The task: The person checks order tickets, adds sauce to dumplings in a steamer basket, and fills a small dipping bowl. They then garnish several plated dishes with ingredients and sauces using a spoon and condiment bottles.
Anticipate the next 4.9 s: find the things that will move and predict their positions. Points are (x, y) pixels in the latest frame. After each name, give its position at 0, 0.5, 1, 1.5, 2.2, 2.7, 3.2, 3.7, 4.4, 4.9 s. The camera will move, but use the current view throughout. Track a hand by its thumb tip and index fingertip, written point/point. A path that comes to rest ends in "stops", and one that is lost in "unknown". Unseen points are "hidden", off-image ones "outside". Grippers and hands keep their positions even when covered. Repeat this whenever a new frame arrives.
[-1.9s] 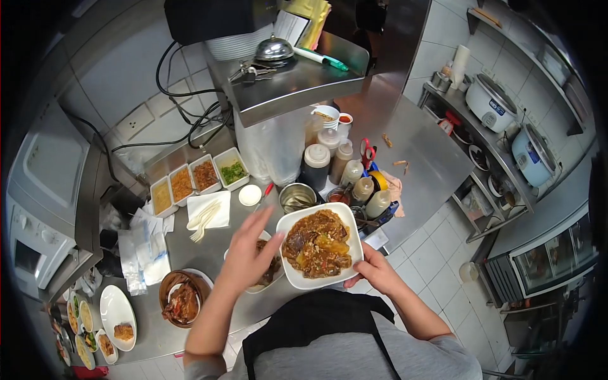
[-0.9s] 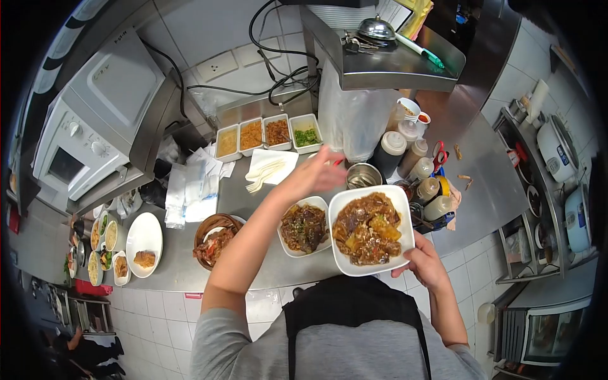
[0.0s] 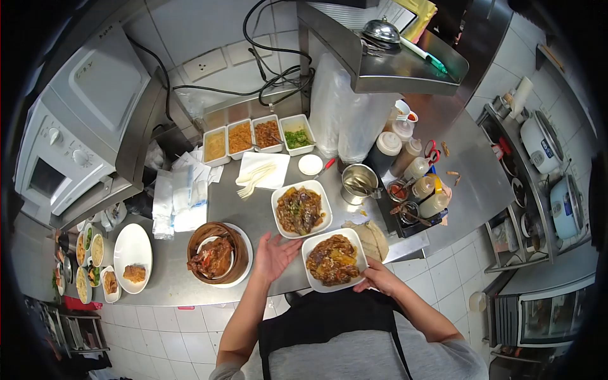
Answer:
white square bowl of eggplant stir-fry: (334, 259) (325, 251) stops
small metal tongs: (361, 185) (356, 184) (359, 186) (313, 216) (313, 211) (323, 202) (326, 226) (327, 254) (350, 184) (366, 184)
left hand: (270, 232)/(286, 233) (266, 260)/(277, 256) (253, 272)/(261, 265) (257, 274)/(265, 266) (261, 272)/(269, 264) (261, 274)/(268, 266) (261, 274)/(269, 266) (263, 273)/(271, 265) (267, 262)/(270, 253) (273, 254)/(277, 246)
right hand: (362, 273)/(353, 262) (358, 187)/(366, 180) (363, 188)/(369, 187) (322, 223)/(329, 223) (321, 216)/(329, 219) (336, 209)/(335, 208) (343, 229)/(341, 226) (342, 259)/(342, 252) (347, 195)/(355, 193) (325, 202)/(333, 208)

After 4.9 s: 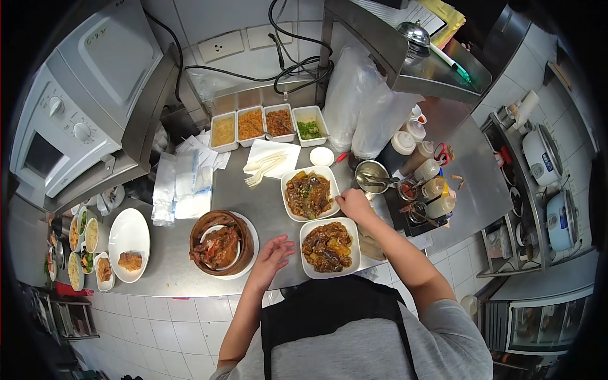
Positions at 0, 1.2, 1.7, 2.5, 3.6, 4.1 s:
metal chili oil spoon: (410, 187) (412, 189) (420, 196) (375, 238) (318, 177) (435, 184)
left hand: (284, 247)/(287, 238) (282, 240)/(288, 239) (287, 246)/(293, 241) (283, 255)/(290, 248) (280, 257)/(285, 250) (393, 261)/(398, 249)
right hand: (336, 196)/(342, 202) (417, 191)/(416, 191) (439, 202)/(435, 203) (405, 239)/(401, 241) (341, 179)/(337, 173) (447, 186)/(446, 185)

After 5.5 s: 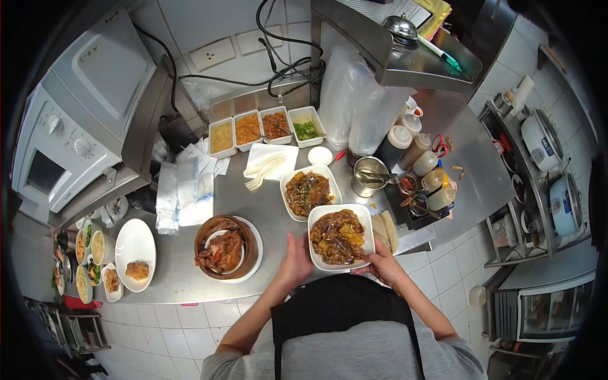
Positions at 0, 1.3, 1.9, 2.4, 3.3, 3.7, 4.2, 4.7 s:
white square bowl of eggplant stir-fry: (340, 237) (469, 143) stops
white square bowl of eggplant stir-fry with scallions: (310, 192) (310, 192) (310, 192) (310, 195) (503, 184) (490, 174) (484, 167) (484, 167)
beige wiping cloth: (385, 231) (385, 231) (385, 231) (385, 231) (399, 226) (388, 226) (389, 221) (406, 230)
left hand: (290, 231)/(315, 228) (352, 189)/(371, 178) (297, 227)/(326, 215) (243, 265)/(274, 255) (386, 243)/(385, 229) (378, 241)/(378, 231) (398, 238)/(394, 219) (408, 226)/(400, 209)
right hand: (366, 259)/(363, 231) (476, 147)/(467, 148) (376, 233)/(364, 233) (334, 202)/(329, 196) (507, 204)/(506, 199) (488, 186)/(489, 187) (460, 170)/(459, 166) (478, 160)/(472, 152)

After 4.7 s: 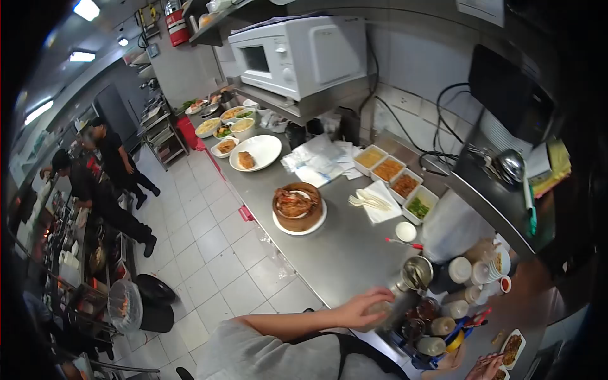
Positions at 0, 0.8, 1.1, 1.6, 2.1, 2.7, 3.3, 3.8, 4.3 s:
wooden clothespin: hidden (346, 265) (345, 263) (344, 259) (343, 265) (341, 273) (336, 284) hidden hidden
wooden clothespin: hidden (353, 249) (345, 246) (338, 243) (337, 247) (328, 244) (324, 255) hidden hidden
left hand: (385, 318)/(396, 302) (325, 246)/(332, 236) (323, 246)/(332, 236) (323, 237)/(330, 230) (324, 245)/(325, 240) (322, 249)/(323, 245) (318, 255)/(320, 253) (320, 259)/(321, 257) (396, 281)/(406, 260)
right hand: (492, 359)/(498, 349) (353, 243)/(352, 239) (331, 238)/(337, 233) (335, 244)/(331, 242) (336, 250)/(336, 243) (327, 251)/(329, 245) (322, 259)/(323, 255) (309, 269)/(323, 251) (445, 326)/(458, 316)

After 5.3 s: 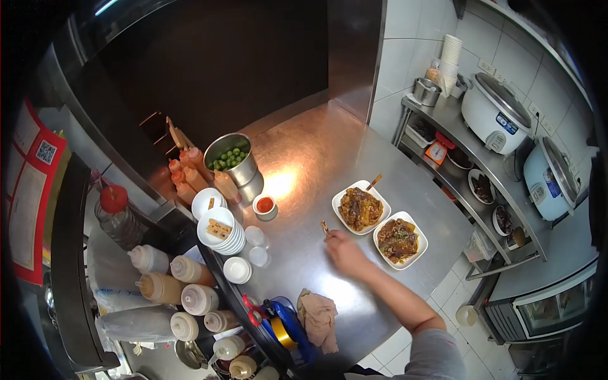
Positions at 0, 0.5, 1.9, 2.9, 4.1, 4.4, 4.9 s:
white square bowl of eggplant stir-fry with scallions: (400, 240) (400, 240) (403, 233) (342, 227) stops
wooden clothespin: (325, 228) (211, 218) hidden hidden hidden hidden hidden
left hand: outside/(214, 379) outside outside outside outside outside unknown
right hand: (333, 249)/(328, 243) (223, 233)/(219, 228) (414, 239)/(418, 238) outside outside outside outside

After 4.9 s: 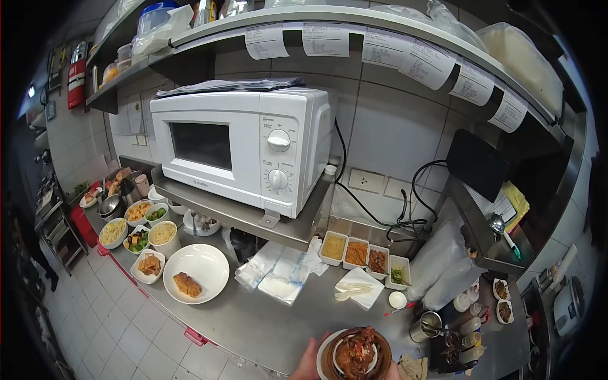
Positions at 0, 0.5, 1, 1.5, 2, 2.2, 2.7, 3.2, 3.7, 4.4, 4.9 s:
bamboo steamer basket of braised meat on a white plate: (355, 354) (350, 350) (372, 362) (388, 356) (407, 352) (412, 351) (412, 348) (414, 350) (418, 354) (422, 358) (423, 357)
metal chili oil spoon: hidden hidden hidden (465, 341) (461, 341) (464, 341) (436, 339) (456, 336) (462, 339) stops
right hand: (379, 350)/(366, 349) (388, 351)/(371, 350) (397, 358)/(390, 350) (467, 341)/(468, 340) (475, 344)/(475, 342) (478, 346)/(479, 346) (455, 345)/(455, 345) (473, 348)/(472, 348) (460, 349)/(465, 348) (463, 361)/(460, 363) (470, 361)/(465, 365)

